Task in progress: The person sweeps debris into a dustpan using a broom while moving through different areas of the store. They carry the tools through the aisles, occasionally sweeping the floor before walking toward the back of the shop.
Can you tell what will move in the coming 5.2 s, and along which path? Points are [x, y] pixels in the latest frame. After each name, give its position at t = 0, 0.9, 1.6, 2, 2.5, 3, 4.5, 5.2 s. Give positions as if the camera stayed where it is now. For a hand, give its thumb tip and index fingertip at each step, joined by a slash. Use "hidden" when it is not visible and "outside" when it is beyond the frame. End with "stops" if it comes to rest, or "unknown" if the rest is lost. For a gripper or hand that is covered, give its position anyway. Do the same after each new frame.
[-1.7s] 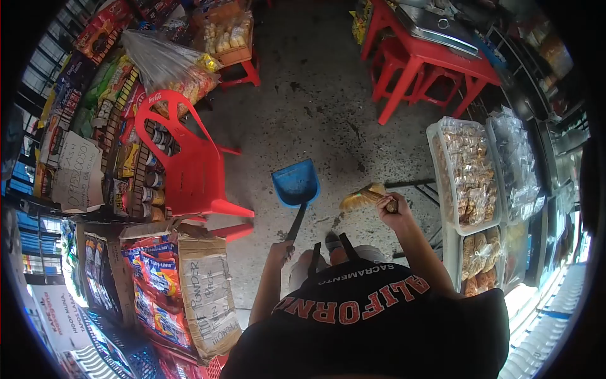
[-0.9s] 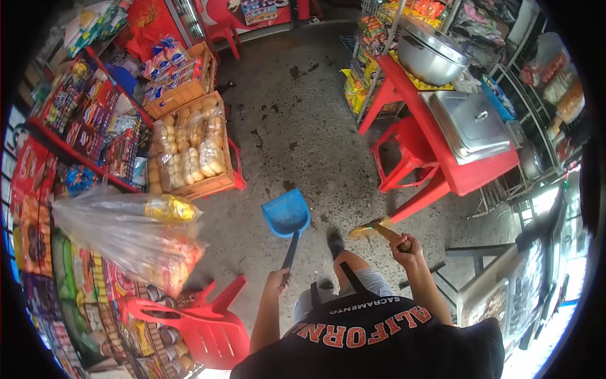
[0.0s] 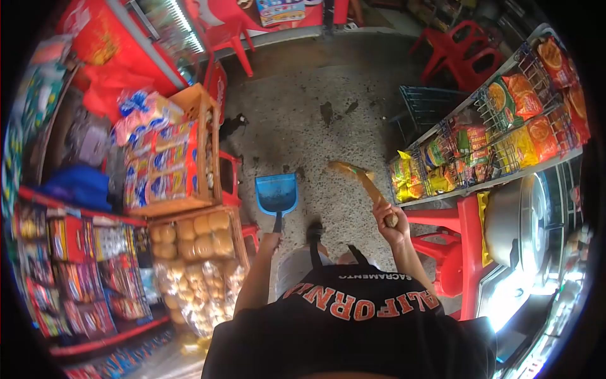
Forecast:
blue dustpan with black handle: [276, 196] [262, 163] [266, 145] [269, 112] [307, 56] [309, 44] stops
straw broom with yellow handle: [368, 186] [306, 81] [272, 74] [307, 65] [367, 57] [357, 41] [327, 19] [323, 7]
left hand: [281, 234]/[281, 240] [254, 123]/[259, 127] [237, 101]/[240, 106] [261, 58]/[261, 64] [287, 3]/[285, 5] outside outside outside
right hand: [395, 205]/[387, 198] [310, 53]/[311, 58] [283, 42]/[282, 42] [312, 30]/[312, 32] [359, 27]/[360, 29] [359, 9]/[356, 10] outside [396, 17]/[398, 20]

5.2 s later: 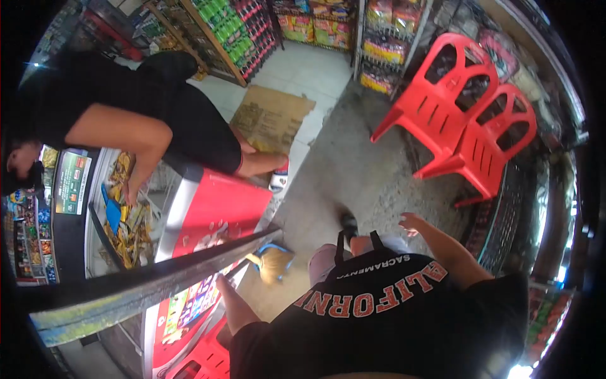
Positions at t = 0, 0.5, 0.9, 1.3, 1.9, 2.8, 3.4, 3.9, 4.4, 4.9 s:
left hand: [220, 271]/[222, 270] [289, 180]/[287, 180] [270, 81]/[270, 83] [241, 97]/[238, 103] [206, 87]/[206, 93] [146, 77]/[147, 81] [129, 90]/[130, 91] [123, 66]/[123, 69] [113, 69]/[116, 71] [111, 55]/[112, 56]
right hand: [398, 223]/[399, 215] [362, 137]/[363, 134] [350, 77]/[352, 82] [320, 68]/[320, 66] [210, 46]/[211, 49] [177, 58]/[179, 59] [148, 52]/[150, 53] [149, 46]/[151, 47] [113, 39]/[111, 44] [110, 43]/[111, 44]

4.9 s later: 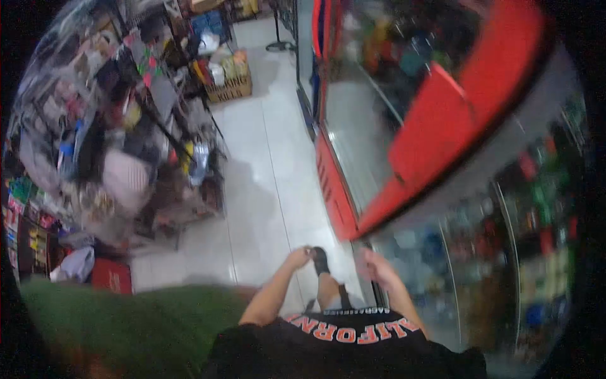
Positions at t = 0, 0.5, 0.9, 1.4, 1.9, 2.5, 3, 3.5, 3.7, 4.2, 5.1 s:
left hand: [315, 255]/[311, 252] [232, 208]/[232, 210] [238, 97]/[237, 100] [245, 48]/[244, 52] [251, 18]/[249, 20] [245, 17]/[244, 19] [238, 16]/[237, 19] [230, 21]/[229, 23] [231, 19]/[230, 21] [247, 3]/[246, 4] outside
right hand: [368, 251]/[360, 247] [267, 87]/[267, 89] [285, 85]/[286, 89] [279, 53]/[281, 55] [282, 35]/[283, 37] [262, 18]/[263, 20] [249, 13]/[250, 15] [257, 15]/[259, 16] [251, 5]/[252, 6] [265, 9]/[266, 9] outside

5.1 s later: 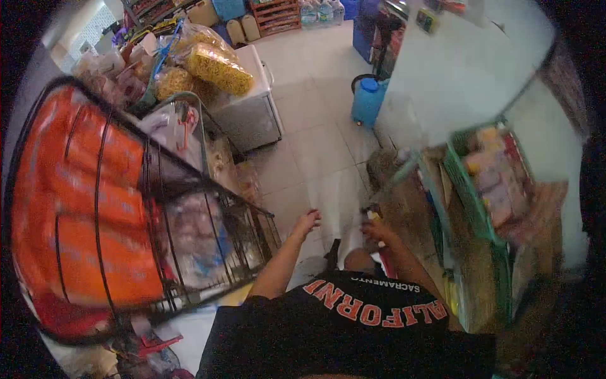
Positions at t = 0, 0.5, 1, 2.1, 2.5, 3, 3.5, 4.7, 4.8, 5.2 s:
left hand: [319, 214]/[319, 212] [284, 154]/[283, 156] [280, 101]/[279, 106] [308, 33]/[306, 36] [310, 36]/[308, 39] [307, 42]/[305, 44] [285, 45]/[284, 47] [213, 35]/[213, 39] [209, 40]/[209, 44] [183, 42]/[183, 46]
right hand: [362, 225]/[359, 220] [345, 125]/[345, 127] [335, 44]/[336, 45] [396, 21]/[401, 24] [397, 23]/[401, 27] [392, 18]/[396, 22] outside [208, 15]/[207, 16] [202, 21]/[201, 22] [221, 25]/[223, 27]

